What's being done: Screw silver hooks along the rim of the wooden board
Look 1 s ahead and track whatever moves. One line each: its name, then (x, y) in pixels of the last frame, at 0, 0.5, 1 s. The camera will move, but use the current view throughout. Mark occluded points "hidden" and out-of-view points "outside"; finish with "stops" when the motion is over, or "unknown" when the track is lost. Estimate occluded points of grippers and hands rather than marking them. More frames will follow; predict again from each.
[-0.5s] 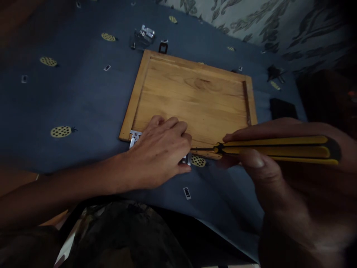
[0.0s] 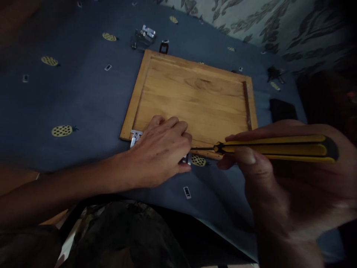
yellow and black screwdriver: hidden (300, 161) (292, 162)

